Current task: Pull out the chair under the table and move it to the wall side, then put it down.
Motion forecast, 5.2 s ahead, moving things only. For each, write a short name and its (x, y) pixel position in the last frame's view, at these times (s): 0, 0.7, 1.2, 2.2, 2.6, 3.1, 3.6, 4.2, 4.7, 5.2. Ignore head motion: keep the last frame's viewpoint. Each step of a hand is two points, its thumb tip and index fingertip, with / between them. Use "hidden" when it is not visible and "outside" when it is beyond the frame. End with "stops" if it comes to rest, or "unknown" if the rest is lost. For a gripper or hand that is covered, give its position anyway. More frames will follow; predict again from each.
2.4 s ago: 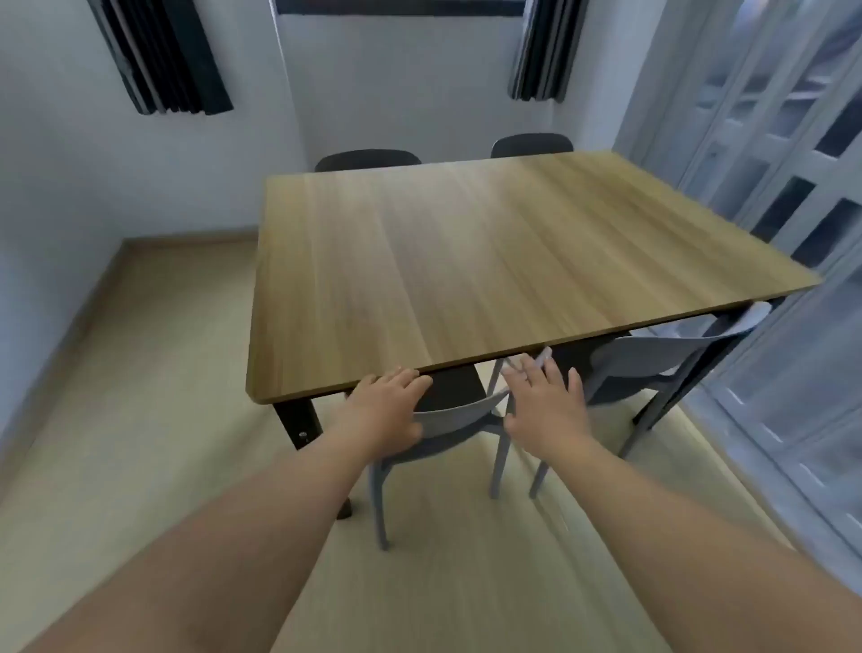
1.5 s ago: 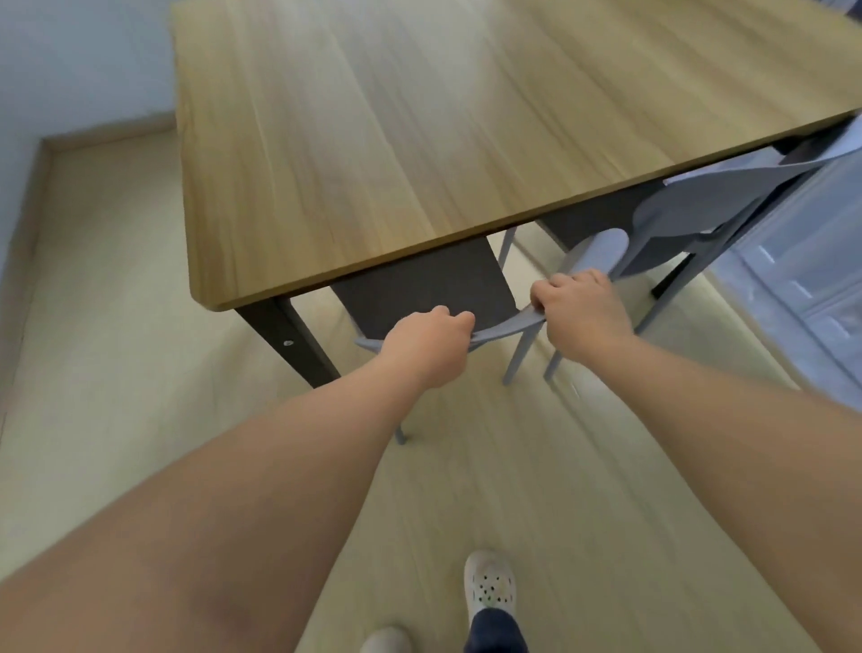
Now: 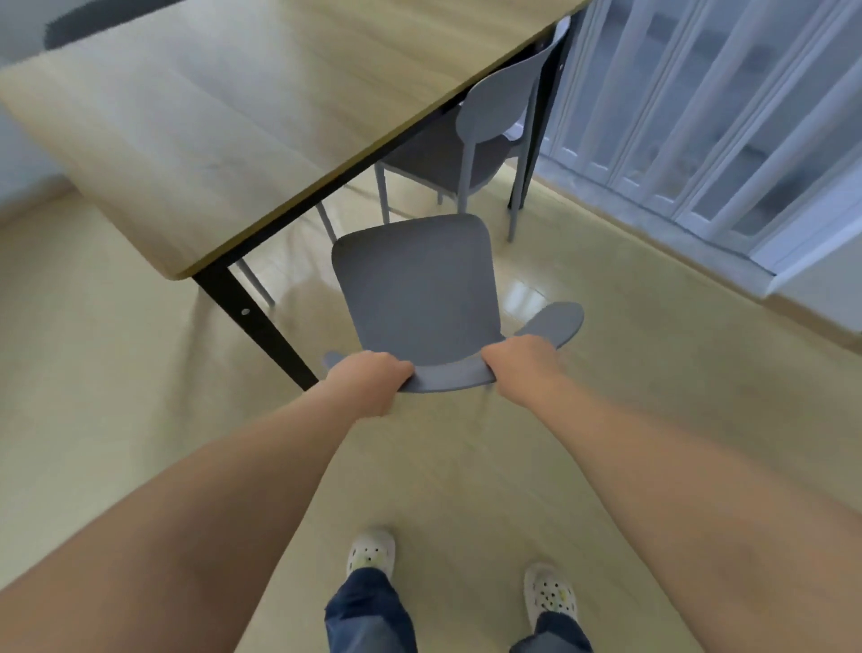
gray plastic chair: (424, 307) (367, 402) (300, 495) outside outside outside outside outside outside outside
left hand: (377, 375)/(394, 376) (281, 468)/(305, 468) (185, 526)/(212, 533) outside outside outside outside outside outside outside
right hand: (509, 360)/(495, 356) (403, 550)/(408, 523) outside outside outside outside outside outside outside outside

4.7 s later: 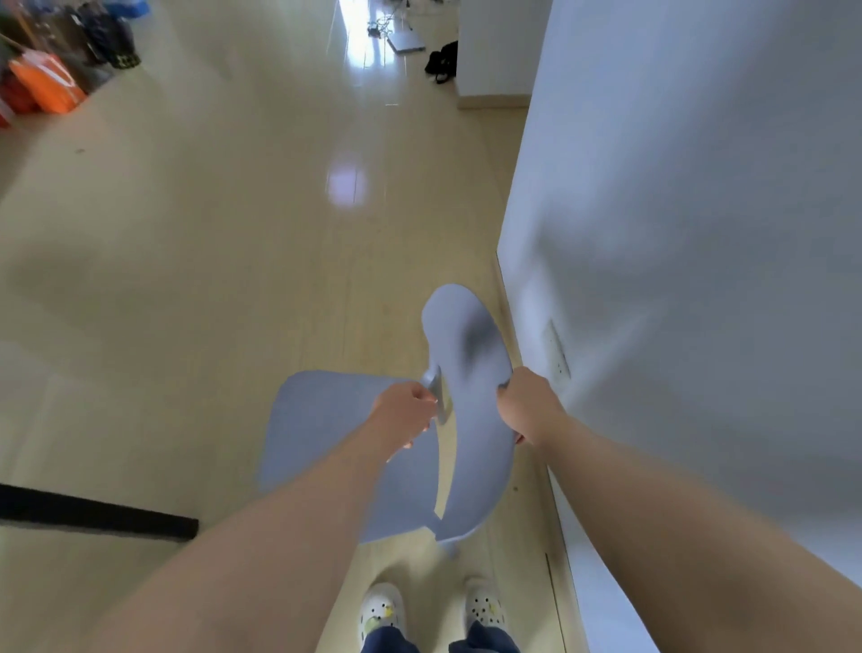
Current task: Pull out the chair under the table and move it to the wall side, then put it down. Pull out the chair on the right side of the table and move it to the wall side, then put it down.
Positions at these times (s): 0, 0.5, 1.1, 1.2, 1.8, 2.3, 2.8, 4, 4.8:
gray plastic chair: (391, 464) (515, 449) (455, 454) stops
left hand: (422, 407)/(438, 408) (525, 379)/(541, 382) (527, 366)/(533, 364) (492, 361)/(504, 358) (85, 357)/(108, 352) outside outside outside outside
right hand: (506, 391)/(502, 395) (661, 370)/(665, 373) (612, 336)/(617, 315) (564, 330)/(553, 321) (156, 336)/(165, 335) outside outside outside outside

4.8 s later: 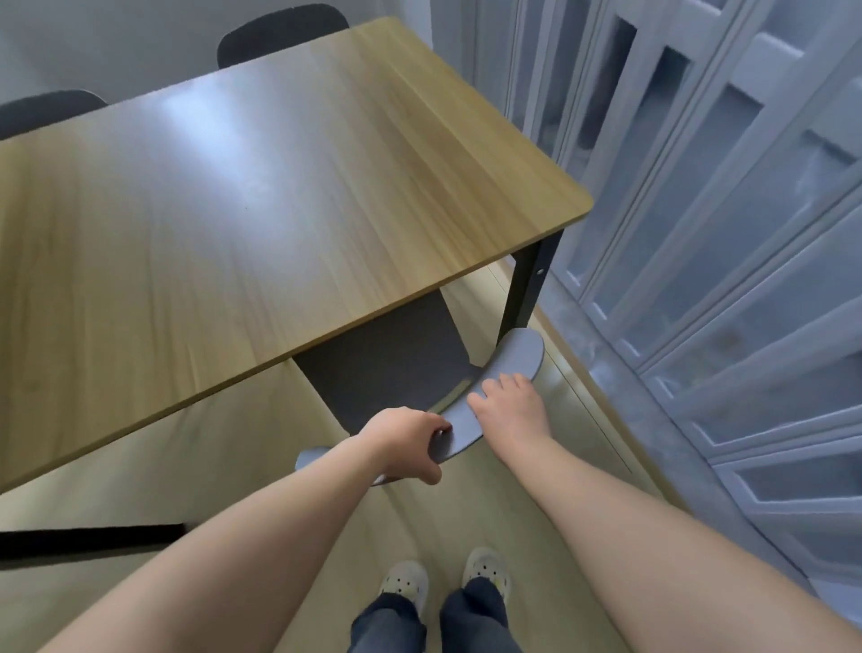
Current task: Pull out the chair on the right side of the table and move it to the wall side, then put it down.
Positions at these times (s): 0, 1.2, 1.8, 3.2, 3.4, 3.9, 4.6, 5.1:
gray plastic chair: (401, 374) (309, 647) outside outside outside outside outside outside
left hand: (433, 468)/(448, 429) outside outside outside outside outside outside outside
right hand: (496, 405)/(482, 396) outside outside outside outside outside outside outside

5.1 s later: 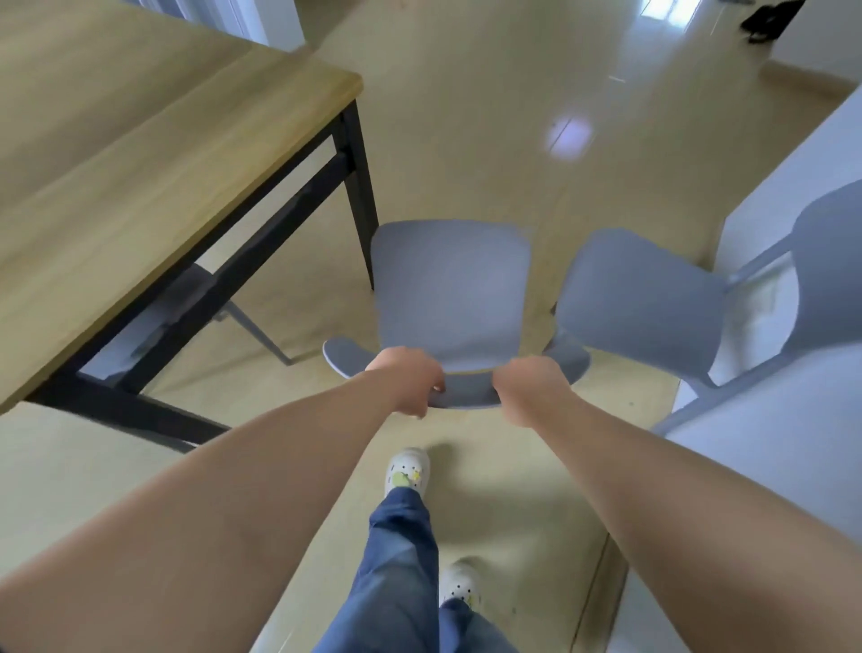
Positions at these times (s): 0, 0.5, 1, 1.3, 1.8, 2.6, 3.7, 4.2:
gray plastic chair: (451, 307) (462, 384) (431, 342) (415, 317) (576, 404) (820, 549) (802, 648) outside
left hand: (418, 393)/(449, 382) (416, 411)/(443, 417) (404, 353)/(428, 337) (395, 334)/(412, 342) (579, 397)/(584, 402) (808, 481)/(799, 480) (785, 558)/(774, 549) (782, 539)/(776, 526)
right hand: (509, 385)/(505, 380) (542, 417)/(531, 410) (477, 372)/(468, 397) (475, 348)/(458, 360) (688, 456)/(689, 451) outside outside outside

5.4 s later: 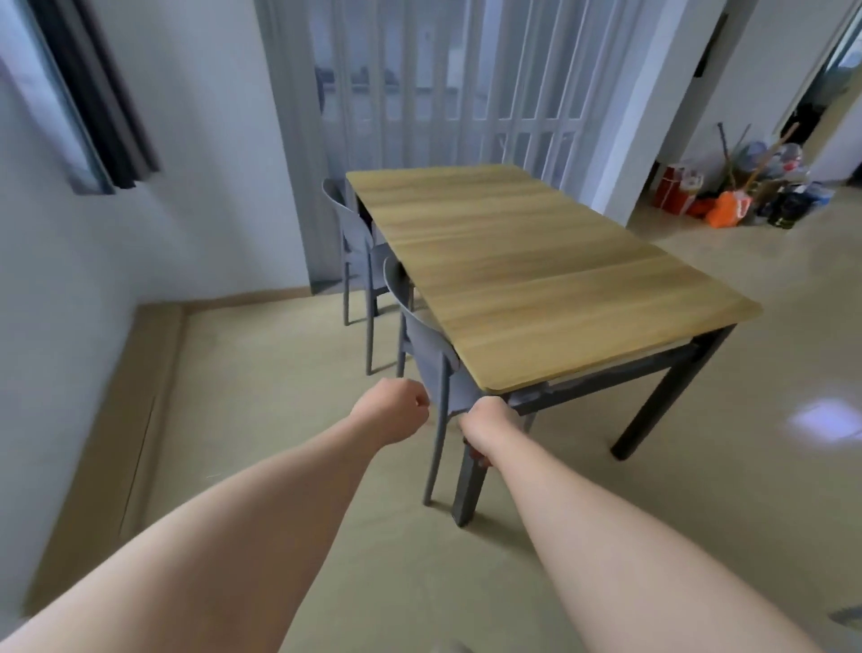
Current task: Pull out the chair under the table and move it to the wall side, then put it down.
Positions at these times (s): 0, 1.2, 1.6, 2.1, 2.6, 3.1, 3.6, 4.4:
gray plastic chair: (442, 370) (404, 295) (404, 299) (380, 316) (340, 345) (291, 398) (273, 467) (279, 500)
left hand: (415, 400)/(423, 405) (385, 288)/(394, 298) (382, 289)/(388, 300) (324, 315)/(334, 327) (261, 391)/(277, 400) (217, 469)/(242, 471) (241, 570)/(233, 571) (323, 556)/(340, 536)
right hand: (467, 421)/(462, 423) (397, 306)/(397, 303) (400, 315)/(396, 314) (351, 345)/(357, 346) (317, 414)/(319, 412) (285, 492)/(280, 491) (343, 566)/(321, 565) (383, 544)/(393, 515)

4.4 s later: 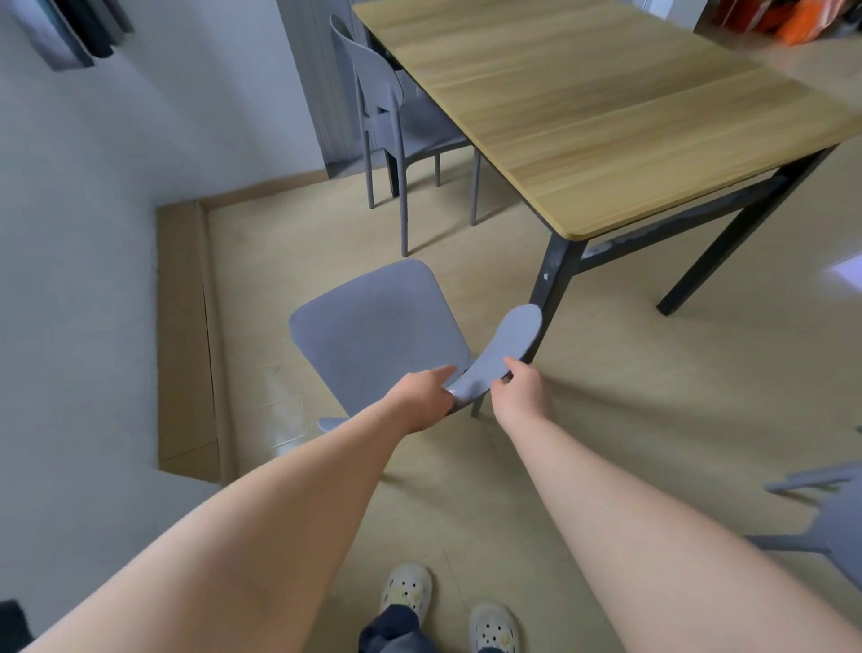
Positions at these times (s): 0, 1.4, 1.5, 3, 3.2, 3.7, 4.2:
gray plastic chair: (397, 347) (436, 411) (454, 427) outside outside outside outside
left hand: (453, 389)/(458, 375) (500, 473)/(511, 456) (523, 494)/(536, 478) outside outside outside outside
right hand: (505, 377)/(505, 354) (578, 502)/(572, 485) (605, 524)/(597, 503) outside outside outside outside

